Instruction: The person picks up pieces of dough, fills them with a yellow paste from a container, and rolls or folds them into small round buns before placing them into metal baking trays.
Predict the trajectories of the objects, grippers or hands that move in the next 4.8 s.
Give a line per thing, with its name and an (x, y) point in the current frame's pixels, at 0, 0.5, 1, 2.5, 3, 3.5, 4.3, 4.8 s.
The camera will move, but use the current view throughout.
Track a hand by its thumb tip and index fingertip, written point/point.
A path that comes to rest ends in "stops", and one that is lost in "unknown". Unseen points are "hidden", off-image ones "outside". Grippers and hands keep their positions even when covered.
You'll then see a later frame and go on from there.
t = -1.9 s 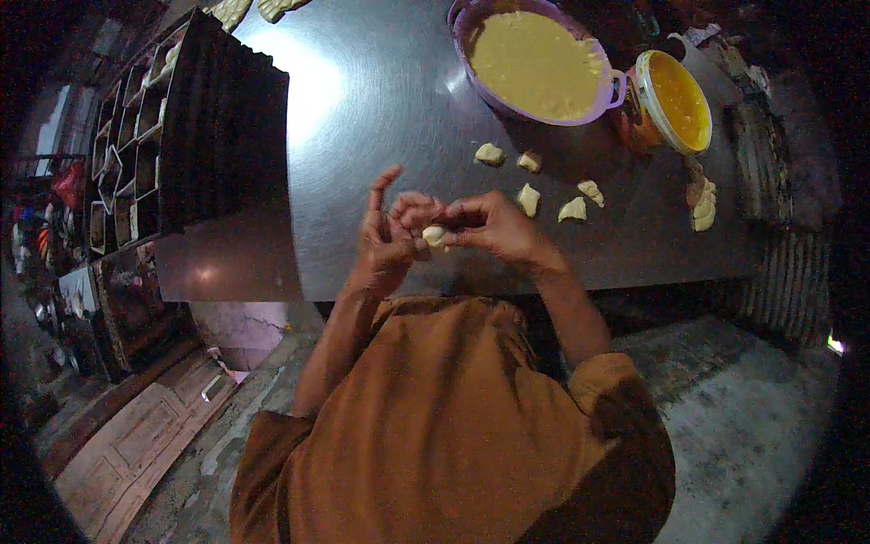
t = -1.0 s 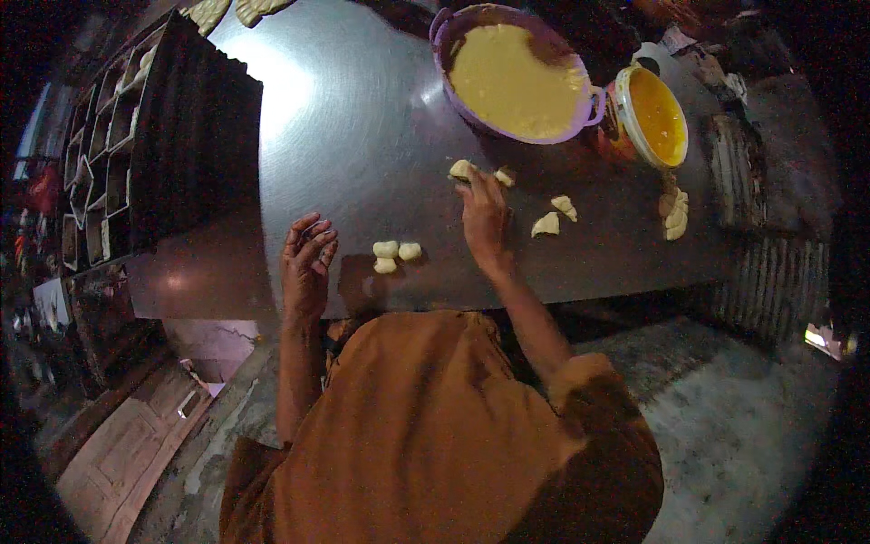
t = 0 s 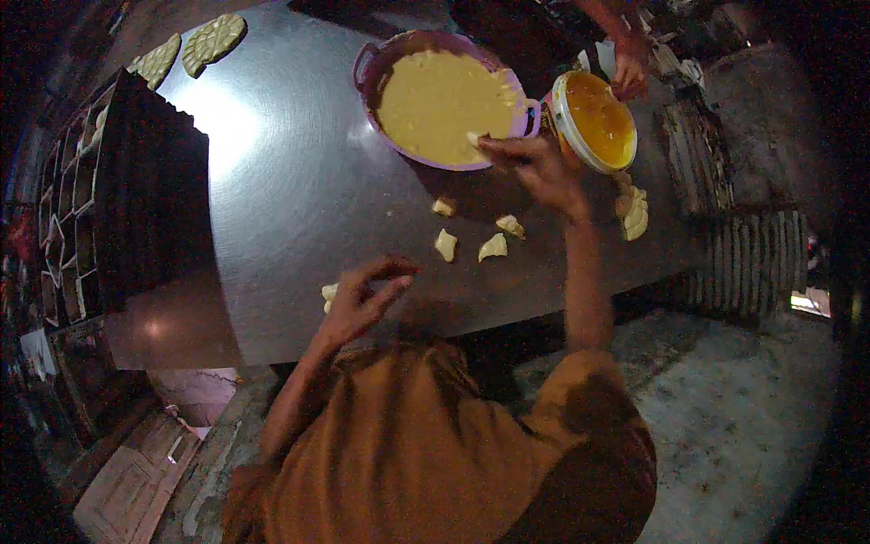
piece of dough: (478, 140) (469, 158) (393, 224) (334, 286) (336, 264) (332, 257) (347, 272) (349, 288)
left hand: (405, 281)/(411, 266) (342, 277)/(348, 273) (368, 241)/(398, 232) (331, 259)/(347, 260) (333, 264)/(336, 245) (338, 244)/(350, 237) (352, 269)/(359, 266) (353, 281)/(331, 242)
right hand: (495, 162)/(480, 149) (483, 160)/(475, 158) (416, 231)/(399, 186) (368, 274)/(346, 255) (356, 267)/(358, 242) (365, 280)/(348, 264) (363, 266)/(363, 258) (371, 267)/(369, 260)

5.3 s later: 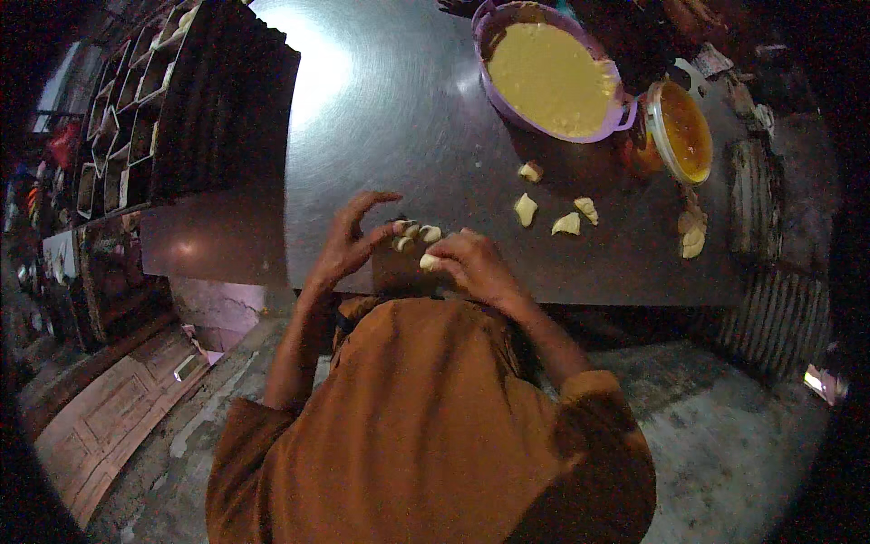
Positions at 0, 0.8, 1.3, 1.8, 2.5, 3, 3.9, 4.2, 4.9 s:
cluster of dough buns: (405, 237) (400, 241) (312, 171) (169, 128) (152, 133) stops
piece of dough: (530, 171) (530, 171) (530, 171) (530, 171) (523, 170) (593, 166) (687, 168) (676, 168) (572, 193)
left hand: (398, 234)/(397, 195) (350, 235)/(341, 210) (306, 233)/(300, 222) (316, 238)/(301, 223) (287, 236)/(288, 227) (514, 203)/(515, 187) (422, 205)/(424, 202) (422, 207)/(423, 206) (539, 198)/(555, 204)
right hand: (439, 264)/(435, 251) (403, 254)/(413, 221) (319, 173)/(336, 155) (170, 134)/(174, 109) (519, 182)/(520, 167) (524, 194)/(511, 180) (693, 174)/(683, 162) (685, 175)/(672, 167) (582, 214)/(583, 157)

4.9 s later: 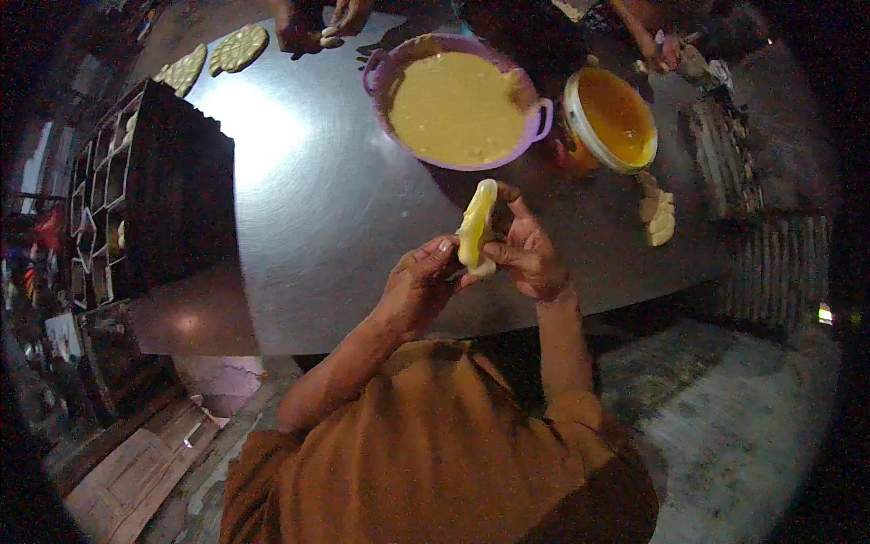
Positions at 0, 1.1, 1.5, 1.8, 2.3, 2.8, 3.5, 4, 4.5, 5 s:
piece of dough: (477, 227) (357, 291) (347, 272) (348, 270) (348, 264) (367, 279) (358, 294) (376, 290) stops
piece of dough: (460, 245) (460, 245) (460, 245) (460, 245) (460, 245) (460, 245) (460, 245) (455, 242) (492, 180) (540, 96)
left hand: (447, 240)/(471, 240) (348, 262)/(359, 267) (341, 264)/(353, 259) (337, 265)/(348, 250) (346, 262)/(358, 250) (367, 285)/(368, 274) (355, 303)/(343, 249) (307, 281)/(305, 263) (442, 269)/(442, 256) (423, 253)/(427, 238)
right hand: (490, 247)/(486, 185) (388, 289)/(373, 272) (353, 289)/(346, 270) (363, 274)/(366, 256) (373, 289)/(350, 279) (377, 276)/(373, 269) (374, 295)/(370, 272) (441, 260)/(448, 240) (418, 286)/(399, 279) (543, 107)/(539, 78)

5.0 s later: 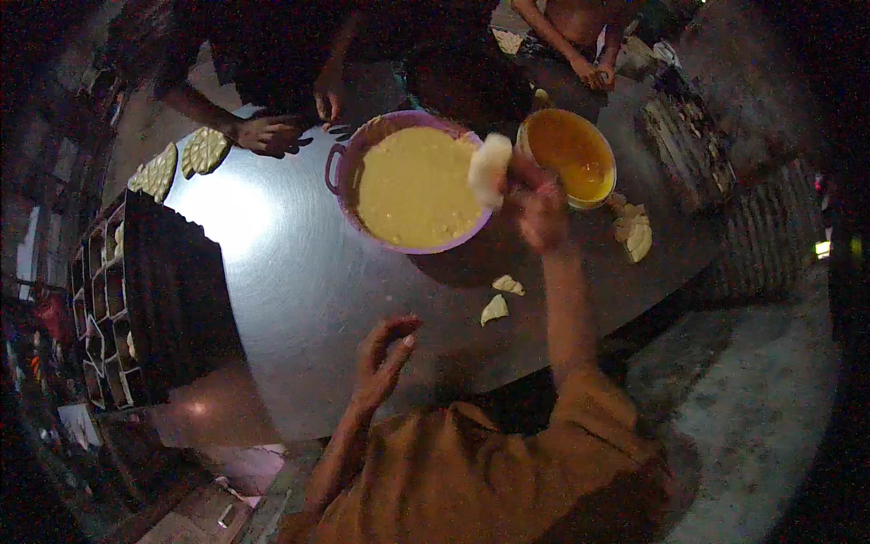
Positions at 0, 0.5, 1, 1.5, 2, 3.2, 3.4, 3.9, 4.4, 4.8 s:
piece of dough: (489, 170) (462, 110) (471, 116) (431, 111) (377, 310) (348, 368) (347, 359) (352, 351) (372, 364) (368, 354)
left hand: (411, 338)/(413, 322) (300, 354)/(305, 351) (318, 343)/(323, 342) (345, 315)/(355, 310) (349, 325)/(366, 326) (334, 353)/(349, 341) (339, 354)/(347, 339) (346, 348)/(350, 332) (361, 359)/(365, 343) (366, 363)/(369, 354)
right hand: (495, 179)/(486, 149) (455, 108)/(455, 112) (473, 116)/(459, 119) (445, 116)/(427, 88) (404, 317)/(394, 265) (362, 379)/(342, 361) (360, 376)/(349, 356) (366, 370)/(357, 349) (378, 365)/(362, 349) (371, 357)/(370, 348)

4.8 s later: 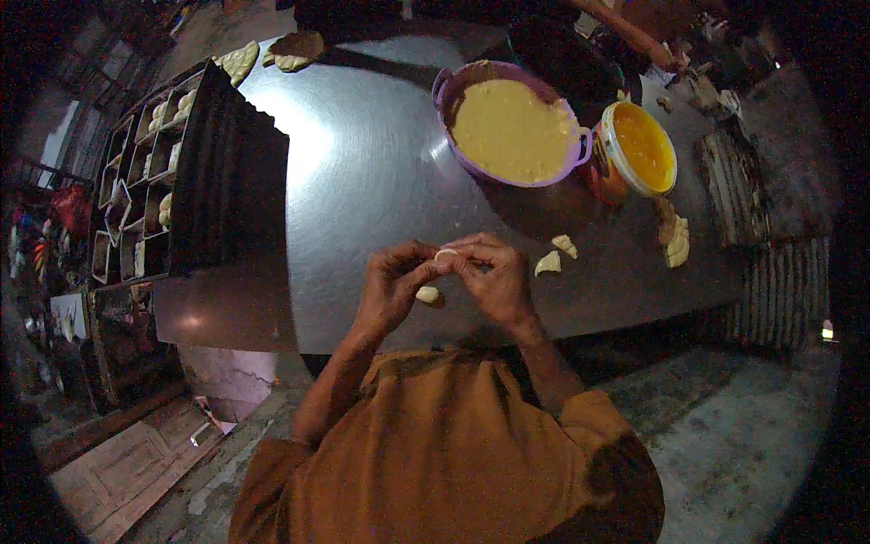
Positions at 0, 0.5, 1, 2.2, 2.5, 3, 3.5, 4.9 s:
piece of dough: (446, 256) (432, 281) stops
piece of dough: (548, 264) (548, 264) (548, 264) (538, 254) (540, 266) (542, 298) (641, 133) (543, 179)
left hand: (441, 265)/(442, 259) (435, 284)/(427, 239) (353, 271)/(347, 249) (435, 280)/(436, 274) (495, 272)/(494, 256) (558, 324)/(557, 285) (405, 275)/(408, 271) (366, 267)/(370, 263)
right hand: (447, 260)/(447, 252) (448, 278)/(445, 271) (428, 286)/(429, 275) (538, 251)/(537, 238) (494, 275)/(486, 261) (546, 286)/(525, 265) (646, 143)/(646, 124) (553, 180)/(542, 173)

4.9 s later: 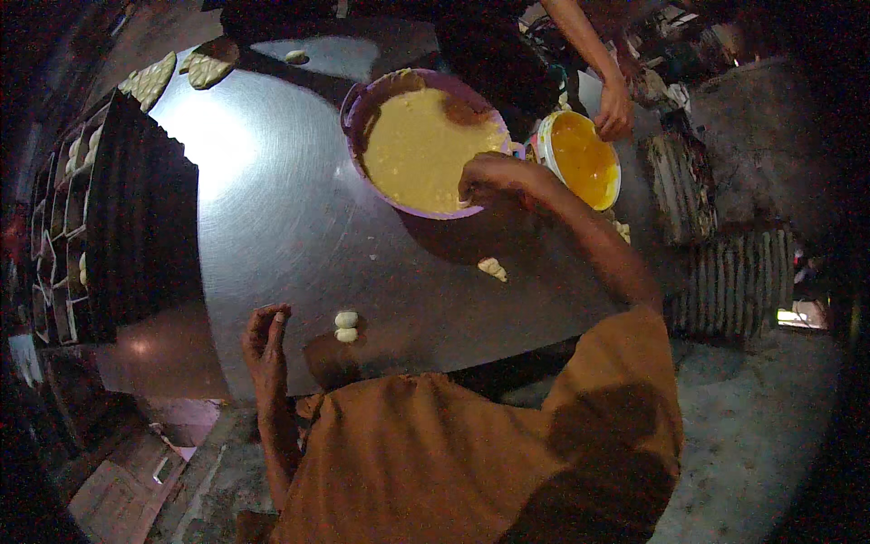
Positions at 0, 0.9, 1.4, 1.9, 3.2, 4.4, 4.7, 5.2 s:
piece of dough: (468, 201) (383, 310) (351, 333) (343, 373) (326, 342) (341, 339) (370, 331) (366, 320)
left hand: (280, 316)/(284, 310) (355, 315)/(363, 309) (348, 320)/(343, 305) (331, 333)/(341, 323) (327, 313)/(334, 301) (342, 328)/(331, 278) (288, 304)/(280, 276) (286, 319)/(278, 300)
right hand: (479, 200)/(467, 192) (404, 312)/(407, 252) (375, 340)/(359, 326) (373, 343)/(370, 331) (350, 345)/(338, 329) (368, 322)/(363, 311) (384, 330)/(380, 319) (386, 321)/(383, 309)

